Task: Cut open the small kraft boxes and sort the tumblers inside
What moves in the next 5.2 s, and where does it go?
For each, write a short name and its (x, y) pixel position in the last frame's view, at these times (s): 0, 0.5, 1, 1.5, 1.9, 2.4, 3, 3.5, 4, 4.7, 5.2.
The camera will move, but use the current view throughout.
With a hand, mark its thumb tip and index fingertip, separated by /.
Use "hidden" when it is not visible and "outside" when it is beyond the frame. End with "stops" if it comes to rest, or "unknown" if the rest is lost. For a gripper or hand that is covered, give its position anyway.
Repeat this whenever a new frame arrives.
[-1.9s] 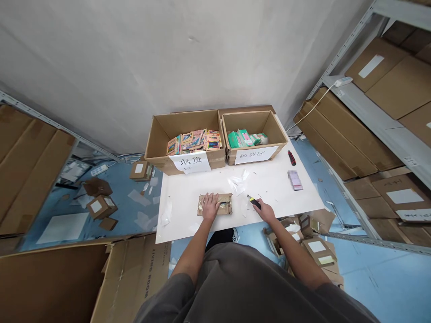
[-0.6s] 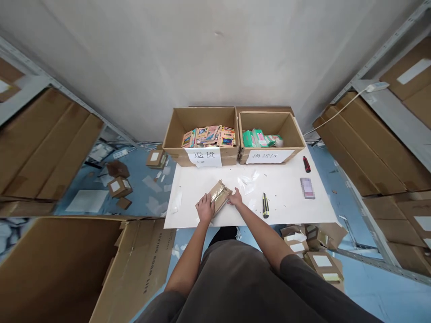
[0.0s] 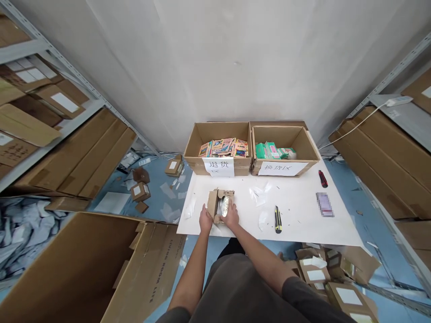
small kraft shipping box: (221, 205) (226, 209) (215, 205) (214, 204) (212, 204) (209, 202) (205, 202) (200, 201) stops
green and pink tumbler carton: hidden (226, 209) (214, 206) (210, 206) (210, 205) (208, 198) (203, 201) (231, 199) (238, 202) (239, 206) (241, 206)
left hand: (208, 211)/(206, 204) (217, 211)/(218, 212) (210, 225)/(208, 209) (208, 221)/(206, 219) (207, 220)/(206, 219) (200, 221)/(199, 221) (198, 220)/(198, 220) (195, 220)/(193, 209) (239, 208)/(237, 193) (237, 205)/(240, 200) (239, 203)/(242, 198)
right hand: (222, 215)/(232, 199) (235, 215)/(236, 216) (220, 211)/(221, 211) (214, 209)/(209, 201) (214, 196)/(210, 185) (198, 208)/(211, 198) (198, 205)/(209, 195) (228, 203)/(236, 193) (237, 211)/(240, 199) (242, 213)/(241, 201) unknown

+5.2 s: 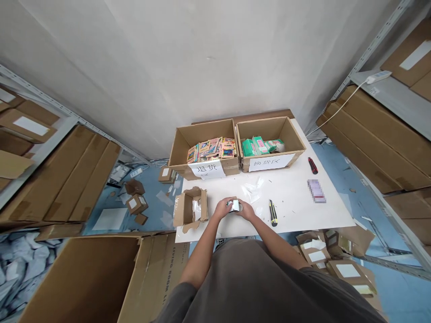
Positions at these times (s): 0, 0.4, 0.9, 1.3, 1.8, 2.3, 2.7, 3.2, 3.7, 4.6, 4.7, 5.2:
green and pink tumbler carton: (234, 206) (234, 206) (232, 206) (232, 208) (232, 206) (227, 208) (225, 217) stops
light blue tumbler: hidden hidden (231, 206) (232, 208) (231, 206) (227, 193) (216, 177) (210, 175) (216, 173) (211, 172) stops
left hand: (231, 204)/(235, 198) (229, 205)/(235, 199) (231, 215)/(231, 200) (232, 216)/(232, 201) (233, 215)/(231, 200) (231, 214)/(222, 190) (223, 195)/(209, 171) (216, 191)/(202, 157) (217, 190)/(204, 151) (213, 188)/(203, 154) (215, 188)/(205, 154) (214, 192)/(200, 151)

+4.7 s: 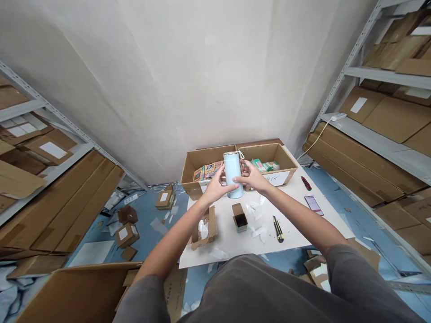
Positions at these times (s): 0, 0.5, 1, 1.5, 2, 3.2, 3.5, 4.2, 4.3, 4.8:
light blue tumbler: (233, 175) (233, 176) (233, 178) (235, 178) (235, 181) (237, 190) (237, 197) (240, 209) (240, 209) (238, 214)
left hand: (238, 185)/(227, 163) (237, 188)/(224, 161) (238, 190)/(225, 163) (238, 191)/(225, 163) (239, 194)/(227, 165) (233, 184)/(229, 168) (237, 188)/(235, 176) (242, 210)/(237, 199) (243, 212)/(238, 201) (239, 216)/(235, 205)
right hand: (234, 179)/(236, 160) (233, 181)/(234, 162) (234, 182)/(236, 163) (236, 182)/(239, 164) (236, 187)/(239, 168) (237, 196)/(238, 178) (242, 207)/(240, 188) (248, 219)/(249, 221) stops

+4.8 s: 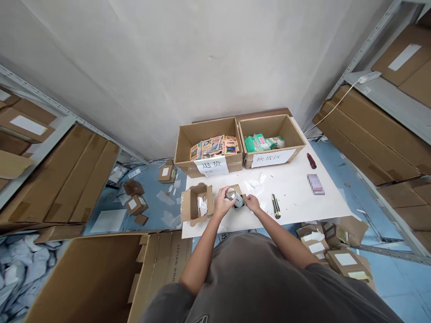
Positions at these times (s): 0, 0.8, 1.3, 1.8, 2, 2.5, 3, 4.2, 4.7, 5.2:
green and pink tumbler carton: (238, 201) (237, 197) (236, 201) (237, 201) (237, 200) (238, 202) (237, 196) (273, 134) (261, 141) (262, 141)
left hand: (235, 198)/(231, 188) (231, 196)/(231, 193) (233, 200)/(233, 194) (234, 207)/(237, 201) (234, 207)/(236, 203) (235, 209)/(231, 195) (236, 200)/(231, 190) (279, 132)/(272, 128) (269, 138)/(266, 133) (211, 176)/(210, 168)
right hand: (244, 199)/(246, 202) (244, 199)/(245, 201) (241, 203)/(242, 196) (241, 205)/(238, 202) (241, 206)/(238, 204) (241, 207)/(242, 195) (237, 200)/(239, 189) (282, 135)/(283, 129) (286, 139)/(287, 135) (229, 167)/(229, 160)

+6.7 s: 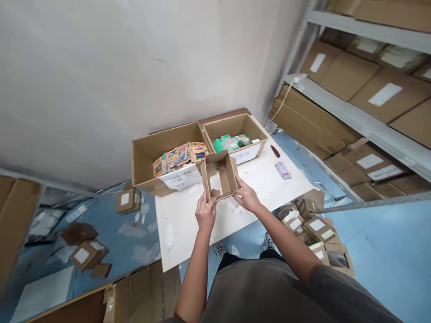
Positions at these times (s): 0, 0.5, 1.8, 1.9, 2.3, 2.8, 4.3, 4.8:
small kraft shipping box: (220, 176) (335, 176) hidden hidden hidden hidden hidden hidden
small kraft box with shiny tape: hidden hidden hidden hidden hidden hidden (123, 299) outside
left hand: (217, 200)/(218, 198) (334, 190)/(334, 189) (274, 198)/(270, 185) (256, 207)/(250, 193) (175, 277)/(158, 268) outside (129, 312)/(114, 310) outside
right hand: (235, 196)/(233, 197) (352, 196)/(349, 196) (305, 190)/(305, 176) (288, 195)/(286, 180) (208, 235)/(198, 220) (119, 295)/(90, 295) (135, 286)/(118, 296) outside

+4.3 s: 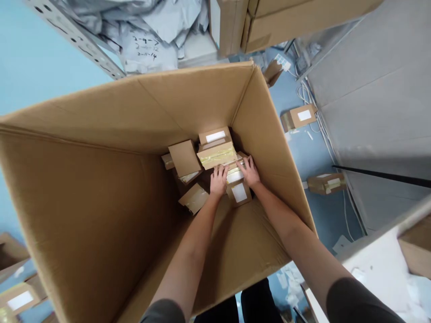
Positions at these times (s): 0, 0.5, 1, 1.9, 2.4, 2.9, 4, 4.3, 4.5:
small kraft box with shiny tape: (234, 170) (231, 187) outside outside outside outside outside outside outside
left hand: (223, 182)/(227, 165) (212, 206)/(220, 175) unknown
right hand: (244, 178)/(236, 162) (250, 195)/(237, 167) unknown

